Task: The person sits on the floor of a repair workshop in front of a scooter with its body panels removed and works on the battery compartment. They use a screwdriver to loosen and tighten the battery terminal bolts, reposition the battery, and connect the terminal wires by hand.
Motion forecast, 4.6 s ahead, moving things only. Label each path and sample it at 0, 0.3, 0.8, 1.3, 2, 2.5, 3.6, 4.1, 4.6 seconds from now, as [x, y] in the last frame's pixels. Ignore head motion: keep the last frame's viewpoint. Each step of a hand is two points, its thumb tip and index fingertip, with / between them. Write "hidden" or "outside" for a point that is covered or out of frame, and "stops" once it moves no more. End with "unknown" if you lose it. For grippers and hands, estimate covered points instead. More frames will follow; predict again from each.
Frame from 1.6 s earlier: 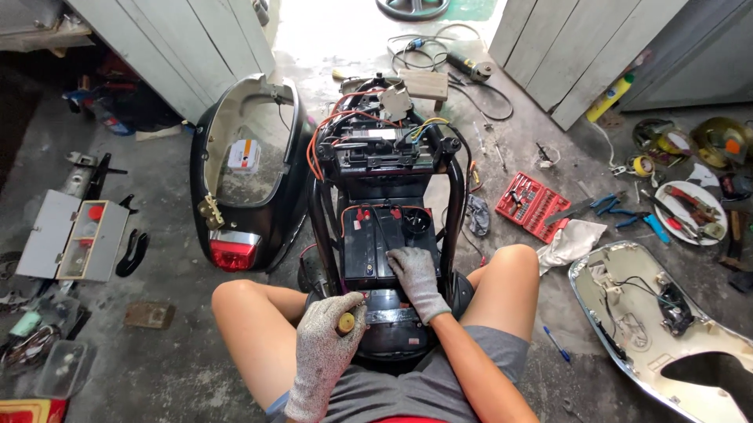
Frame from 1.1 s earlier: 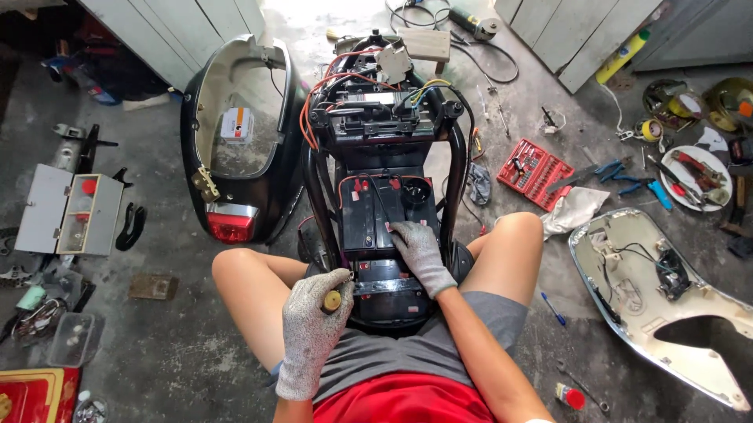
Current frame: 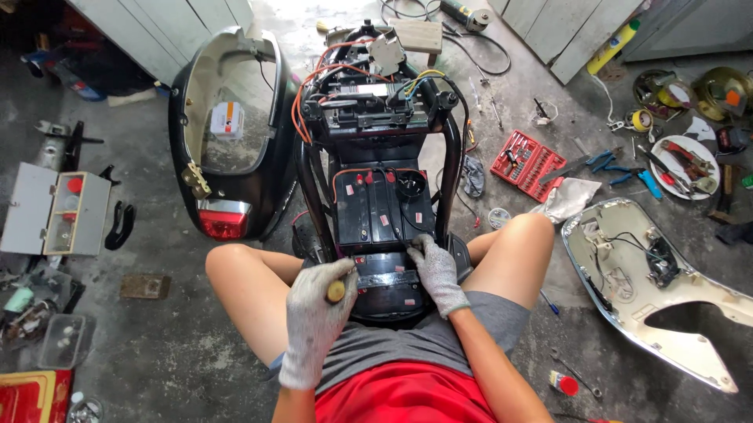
yellow and black screwdriver: [337, 290] [369, 239] [367, 238] [367, 240] [382, 230] [359, 237] hidden hidden hidden
short black battery wire: [399, 211] [396, 211] [396, 199] [383, 195] [384, 192] [381, 196] hidden hidden [380, 191]
left hand: [356, 277]/[348, 261] [386, 238]/[382, 226] [410, 231]/[406, 225] [408, 236]/[405, 225] [408, 233]/[407, 224] [405, 234]/[401, 229] unknown
right hand: [411, 249]/[418, 242] [410, 240]/[415, 233] stops

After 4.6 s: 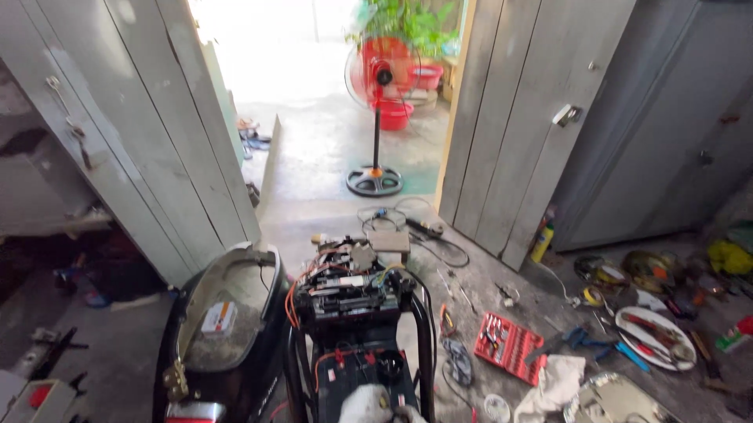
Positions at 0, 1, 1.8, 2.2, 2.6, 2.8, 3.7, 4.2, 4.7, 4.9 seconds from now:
yellow and black screwdriver: hidden [364, 409] [363, 411] [360, 420] outside [362, 420] [365, 412] [364, 407] [341, 380] [321, 394]
left hand: [388, 414]/[386, 403] [391, 416]/[390, 408] [388, 416]/[386, 407] [389, 420]/[390, 408] [392, 416]/[391, 407] [391, 411]/[389, 405] [391, 419]/[389, 411] [389, 417]/[384, 411] [360, 381]/[361, 378] [345, 388]/[346, 384]

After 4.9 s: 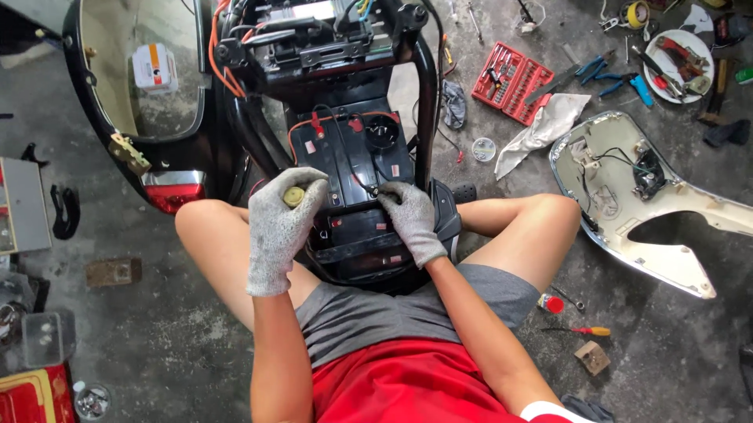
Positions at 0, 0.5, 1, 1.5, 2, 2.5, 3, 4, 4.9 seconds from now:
yellow and black screwdriver: [294, 196] [318, 195] [339, 184] [338, 181] [342, 176] [368, 163] [383, 175] [376, 177] hidden
short black battery wire: [346, 162] [347, 168] [367, 187] [368, 187] [370, 188] hidden hidden hidden hidden
left hand: [325, 187]/[325, 180] [333, 174]/[331, 165] [354, 162]/[352, 154] [354, 160]/[352, 151] [359, 155]/[358, 147] [390, 150]/[378, 139] [402, 186]/[383, 167] [383, 188]/[392, 171] [402, 176]/[376, 171]

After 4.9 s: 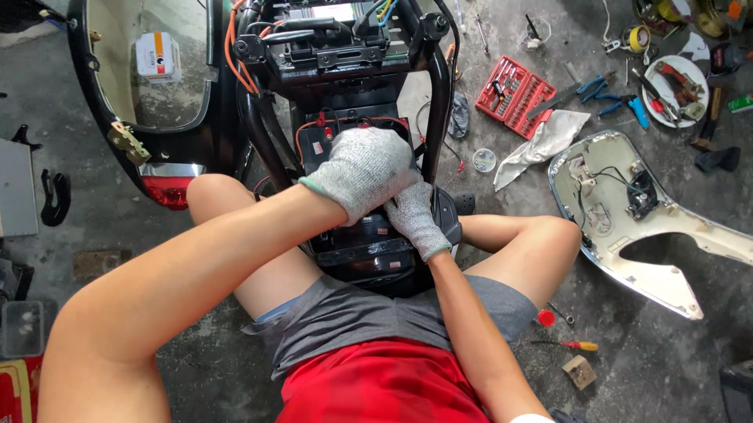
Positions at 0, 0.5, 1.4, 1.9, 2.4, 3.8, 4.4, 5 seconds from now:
left hand: [411, 179]/[385, 172] [411, 182]/[388, 173] [420, 165]/[391, 157] [419, 182]/[389, 147] [420, 182]/[390, 158] [383, 197]/[396, 165] [405, 190]/[397, 154] [403, 181]/[380, 167]

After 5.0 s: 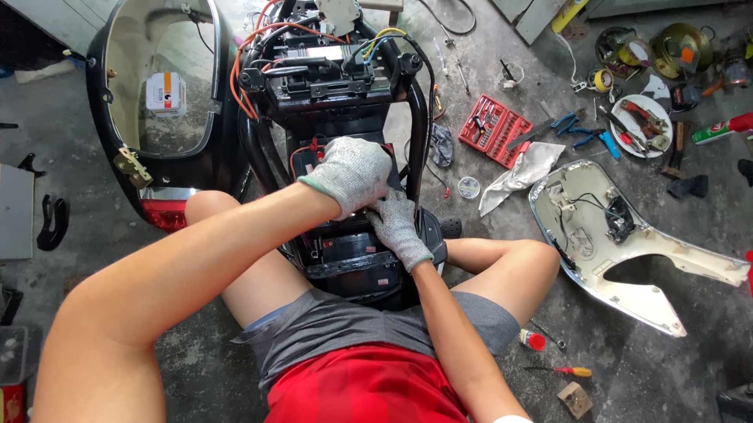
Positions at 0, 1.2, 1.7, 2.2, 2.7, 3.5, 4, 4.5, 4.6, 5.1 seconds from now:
yellow and black screwdriver: hidden [371, 178] [370, 178] [377, 190] [372, 184] [372, 190] [374, 192] [376, 189] [376, 191] [312, 196]
short black battery wire: hidden [327, 174] [330, 173] [331, 185] [334, 185] [333, 186] [334, 185] [335, 188] [335, 190] [328, 194]
left hand: [387, 192]/[366, 181] [388, 163]/[386, 168] [392, 174]/[392, 180] [394, 171]/[391, 177] [390, 170]/[390, 175] [390, 172]/[389, 176] [393, 178]/[394, 184] [398, 184]/[395, 185] [398, 184]/[395, 184] [327, 178]/[336, 186]

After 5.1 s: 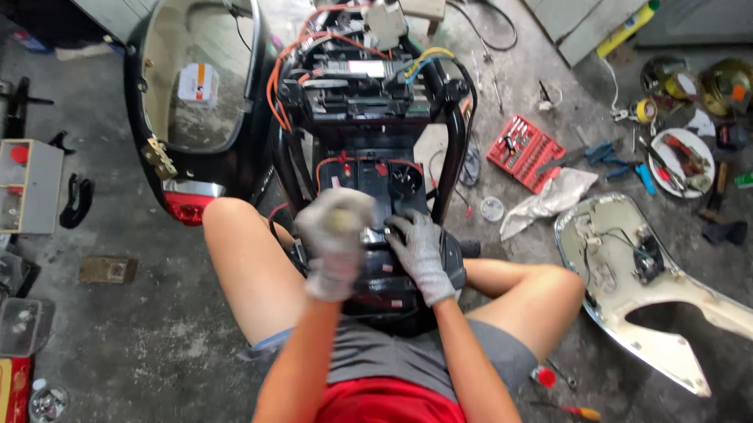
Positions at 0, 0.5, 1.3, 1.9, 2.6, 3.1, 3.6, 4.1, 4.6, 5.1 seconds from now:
yellow and black screwdriver: [342, 220] [249, 308] [246, 305] [244, 306] [251, 308] [251, 311] [258, 316] [299, 306] [282, 325] [251, 323]
small terminal bolt: hidden hidden hidden hidden hidden hidden [392, 238] [352, 276] [325, 278] hidden
left hand: [360, 204]/[367, 211] [172, 289]/[193, 309] [170, 282]/[193, 293] [168, 285]/[190, 295] [175, 283]/[201, 296] [180, 283]/[203, 298] [187, 269]/[203, 288] [336, 295]/[327, 276] [309, 303]/[298, 288] [270, 295]/[256, 280]
right hand: [391, 238]/[396, 221] [412, 178]/[412, 171] [405, 172]/[406, 172] [404, 169]/[408, 172] [400, 171]/[405, 172] [394, 183]/[398, 178] [411, 232]/[409, 224] [362, 283]/[376, 262] [343, 291]/[346, 267] [291, 345]/[289, 278]

